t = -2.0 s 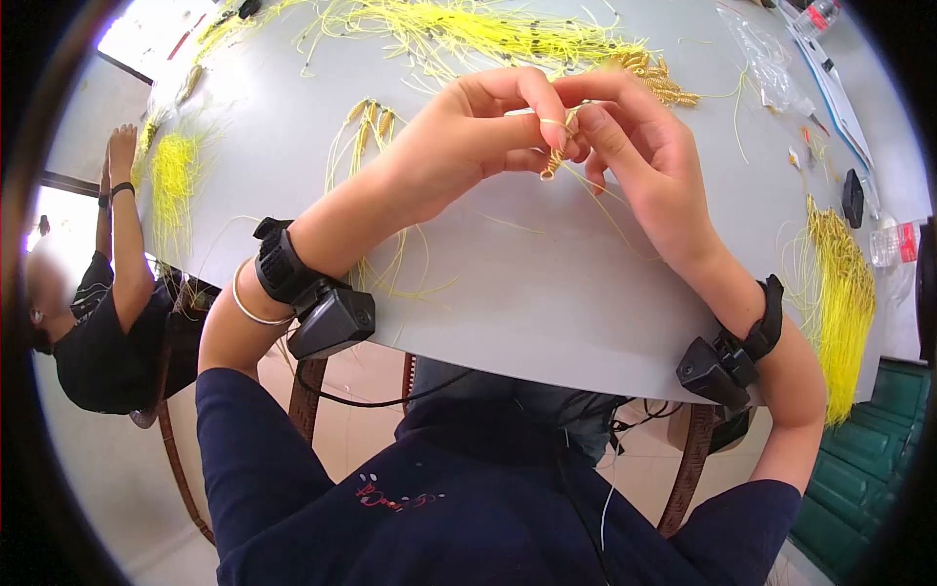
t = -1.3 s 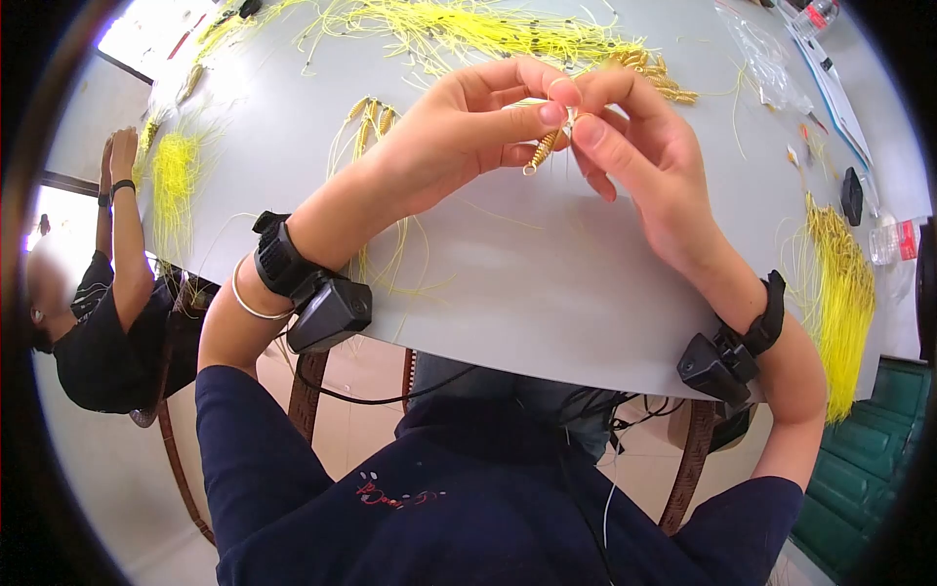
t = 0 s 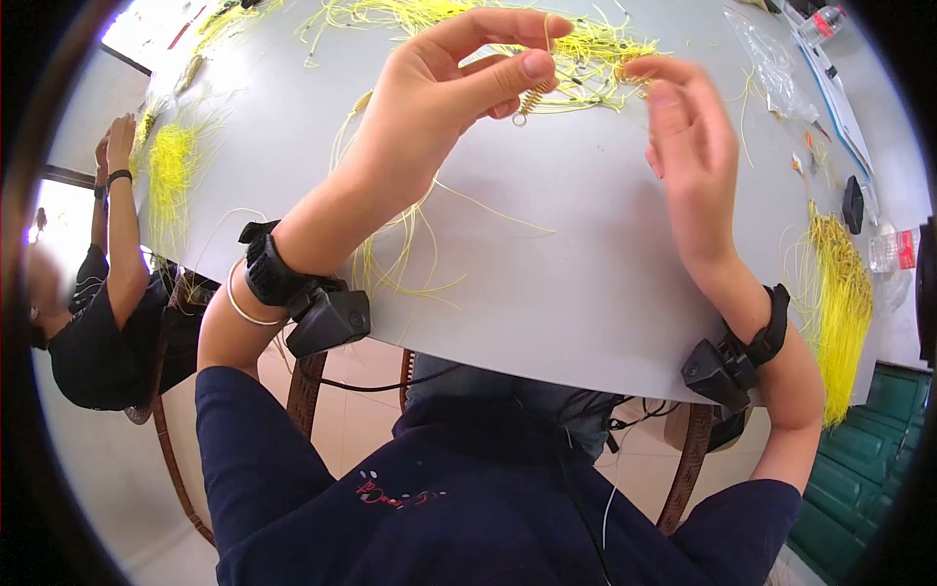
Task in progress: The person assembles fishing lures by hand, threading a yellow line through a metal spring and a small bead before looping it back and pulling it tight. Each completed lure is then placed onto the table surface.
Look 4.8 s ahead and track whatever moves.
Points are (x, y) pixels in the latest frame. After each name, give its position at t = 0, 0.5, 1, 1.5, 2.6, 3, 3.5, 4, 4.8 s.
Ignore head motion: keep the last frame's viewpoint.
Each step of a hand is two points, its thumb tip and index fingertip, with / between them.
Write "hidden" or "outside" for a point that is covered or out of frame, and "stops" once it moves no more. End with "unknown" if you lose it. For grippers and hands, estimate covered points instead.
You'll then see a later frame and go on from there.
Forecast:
gold spring lure with yellow line: (530, 101) (549, 139) (563, 188) (554, 173) (555, 178) (541, 277) (523, 108) (535, 108) (565, 140)
left hand: (527, 57)/(540, 33) (565, 112)/(577, 73) (585, 165)/(593, 138) (573, 142)/(574, 137) (582, 155)/(568, 141) (581, 272)/(615, 220) (573, 120)/(549, 129) (559, 122)/(555, 96) (555, 152)/(546, 138)
right hand: (652, 85)/(644, 80) (606, 120)/(617, 126) (623, 110)/(637, 115) (653, 104)/(647, 120) (683, 81)/(666, 90) (687, 74)/(681, 85) (763, 30)/(746, 32) (592, 141)/(582, 119) (597, 139)/(597, 134)

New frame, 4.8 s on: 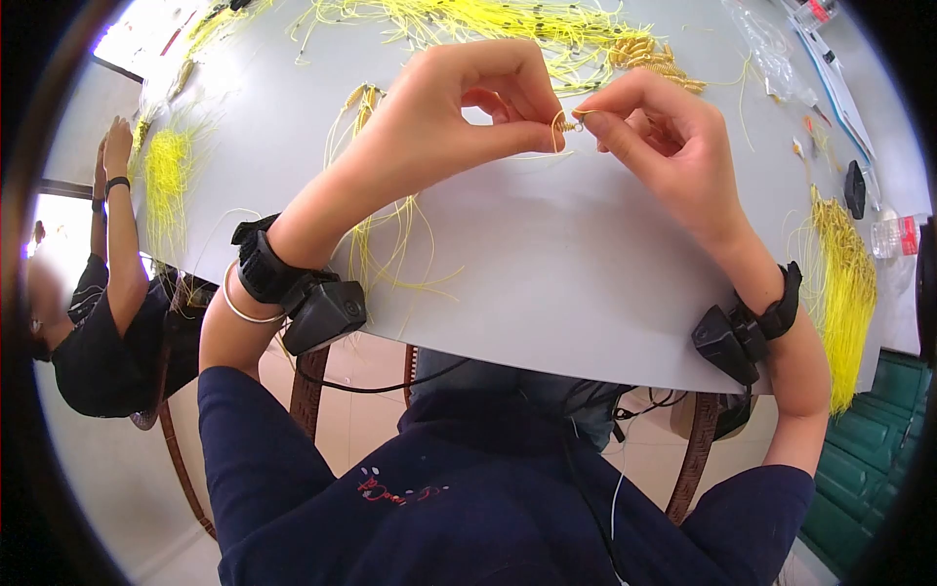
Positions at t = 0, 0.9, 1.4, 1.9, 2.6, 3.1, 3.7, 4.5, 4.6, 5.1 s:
gold spring lure with yellow line: (562, 126) (553, 239) (564, 211) (553, 104) (545, 75) (555, 92) (557, 101) (555, 104) stops
left hand: (552, 138)/(542, 124) (532, 287)/(550, 265) (551, 286)/(578, 234) (573, 130)/(574, 96) (548, 48)/(537, 107) (559, 62)/(541, 119) (561, 79)/(540, 134) (561, 79)/(540, 136) (563, 81)/(541, 138) (559, 75)/(528, 140)
right hand: (595, 124)/(594, 119) (641, 86)/(636, 78) (631, 95)/(625, 87) (624, 96)/(627, 92) (620, 79)/(598, 70) (598, 128)/(606, 118) (591, 130)/(602, 124) stops

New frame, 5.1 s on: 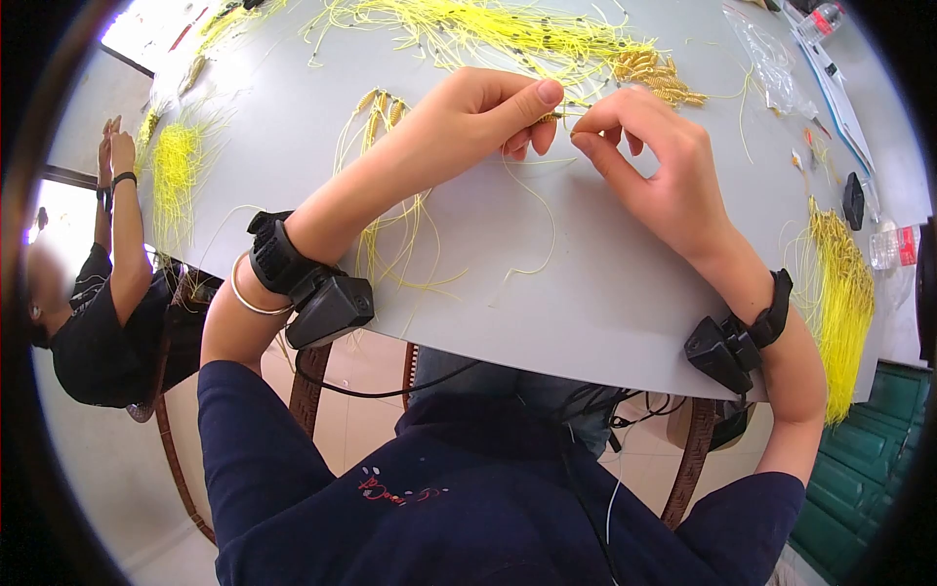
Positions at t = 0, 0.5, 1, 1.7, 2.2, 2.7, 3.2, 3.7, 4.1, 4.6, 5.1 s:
gold spring lure with yellow line: (553, 116) (553, 113) (567, 131) (567, 157) (576, 153) (574, 156) (583, 117) (560, 129) (567, 139) (529, 151) (538, 154)
left hand: (562, 87)/(532, 148) (563, 85)/(542, 141) (574, 105)/(558, 148) (553, 114)/(545, 109) (565, 118)/(557, 107) (563, 132)/(549, 124) (534, 63)/(557, 71) (552, 81)/(569, 54) (573, 100)/(591, 77) (566, 130)/(597, 81) (569, 117)/(571, 88)
right hand: (589, 143)/(599, 135) (586, 150)/(595, 141) (581, 126)/(585, 118) (571, 143)/(568, 142) (585, 130)/(590, 144) (581, 135)/(590, 149) (593, 118)/(593, 123) (596, 125)/(602, 117) (618, 105)/(619, 103) (627, 105)/(628, 97) (584, 130)/(573, 128)

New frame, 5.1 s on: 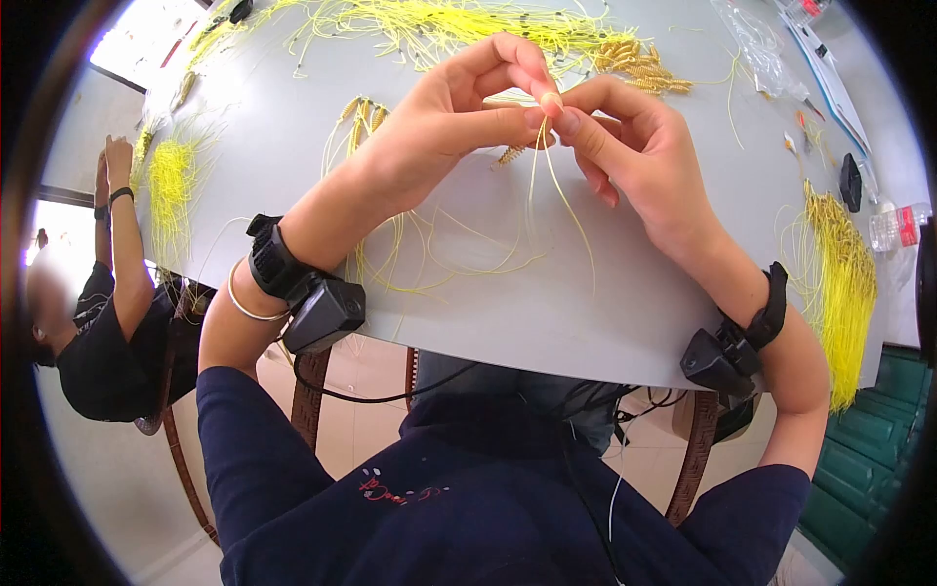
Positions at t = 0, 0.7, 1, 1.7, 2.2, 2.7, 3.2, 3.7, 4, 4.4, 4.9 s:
gold spring lure with yellow line: (512, 152) (507, 131) (504, 126) (512, 166) (515, 163) (513, 179) (498, 142) (503, 146) (520, 236) (579, 171) (548, 111)
left hand: (540, 113)/(541, 83) (529, 87)/(538, 44) (535, 85)/(540, 38) (548, 140)/(556, 83) (536, 118)/(519, 86) (544, 131)/(525, 95) (536, 101)/(506, 61) (540, 109)/(532, 58) (561, 226)/(595, 161) (592, 167)/(545, 202) (553, 116)/(559, 129)
right hand: (558, 125)/(548, 124) (585, 99)/(563, 98) (627, 97)/(595, 108) (658, 66)/(627, 56) (567, 119)/(554, 114) (554, 143)/(539, 148) (649, 77)/(594, 94) (665, 41)/(632, 51) (718, 14)/(695, 26) (684, 30)/(656, 47) (670, 20)/(658, 34)

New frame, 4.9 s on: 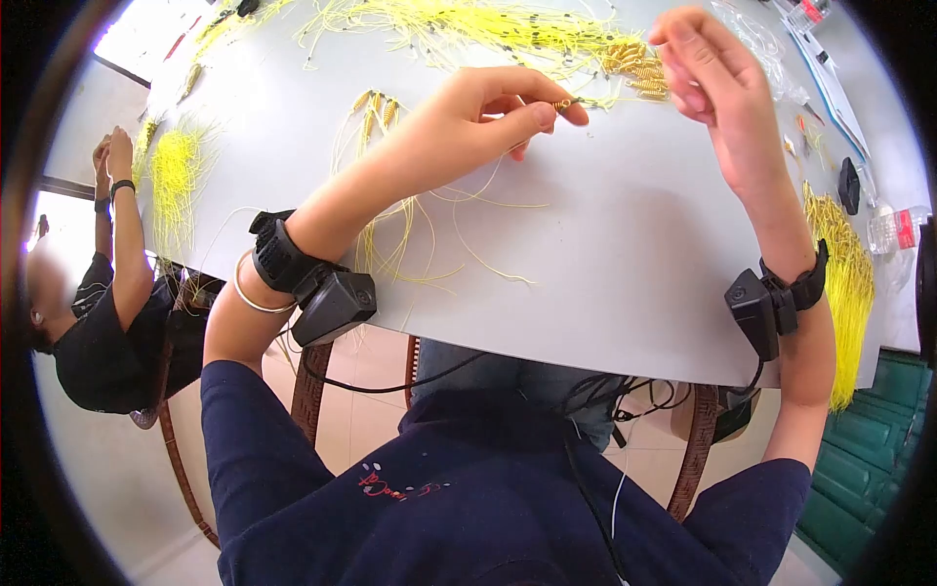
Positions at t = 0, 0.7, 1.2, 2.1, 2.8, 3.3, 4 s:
gold spring lure with yellow line: (559, 105) (560, 125) (577, 189) (574, 120) (518, 122) (404, 109) (410, 102)
left hand: (565, 110)/(569, 123) (558, 121)/(540, 117) (566, 232)/(588, 181) (567, 118)/(572, 118) (374, 319)/(357, 333) (290, 331)/(290, 302) outside/(682, 583)
right hand: (677, 23)/(665, 35) (604, 95)/(599, 89) (583, 124)/(582, 113) (597, 103)/(600, 101) (546, 104)/(548, 113) (402, 101)/(414, 99) (630, 148)/(598, 152)

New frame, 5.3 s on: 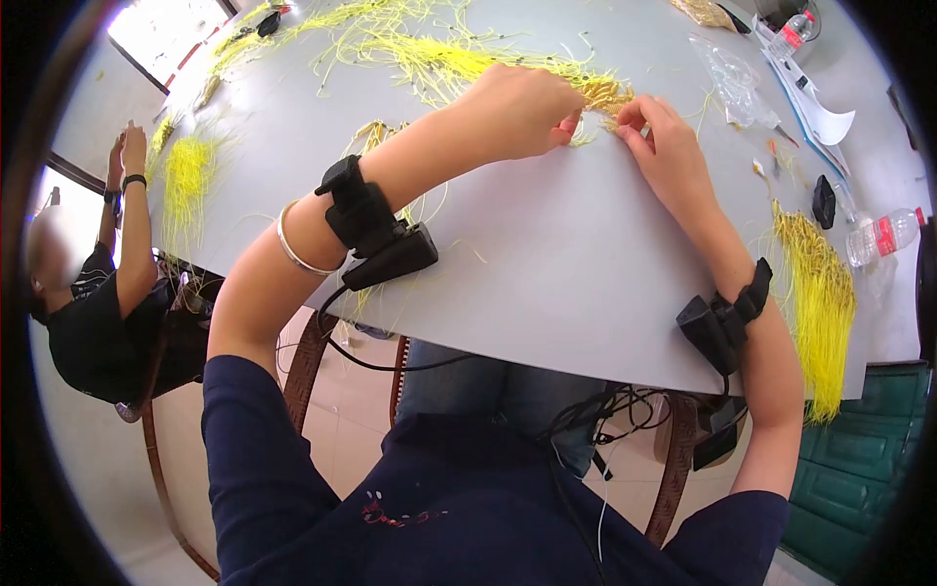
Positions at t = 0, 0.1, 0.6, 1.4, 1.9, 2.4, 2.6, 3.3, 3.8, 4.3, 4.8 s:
gold metal spring: (615, 125) (621, 119) (606, 121) (580, 138) (584, 131) (570, 110) (578, 111) (568, 109) (567, 128) (567, 138) (569, 155)
yellow line with small bead: (577, 135) (568, 126) (554, 131) (570, 136) (578, 131) (530, 150) (538, 150) (566, 140) (574, 142) (588, 176) (575, 144)
left hand: (561, 133)/(561, 128) (555, 121)/(555, 116) (548, 114)/(551, 110) (571, 144)/(568, 125) (572, 132)/(570, 121) (552, 93)/(551, 93) (559, 95)/(554, 96) (550, 98)/(562, 100) (560, 119)/(571, 118) (563, 143)/(563, 126) (557, 132)/(553, 127)
right hand: (625, 129)/(628, 121) (625, 127)/(628, 116) (610, 111)/(596, 110) (592, 131)/(585, 124) (597, 130)/(601, 121) (572, 138)/(554, 112) (574, 134)/(552, 109) (588, 135)/(581, 148) (584, 150)/(580, 164) (579, 144)/(576, 150) (579, 137)/(574, 152)

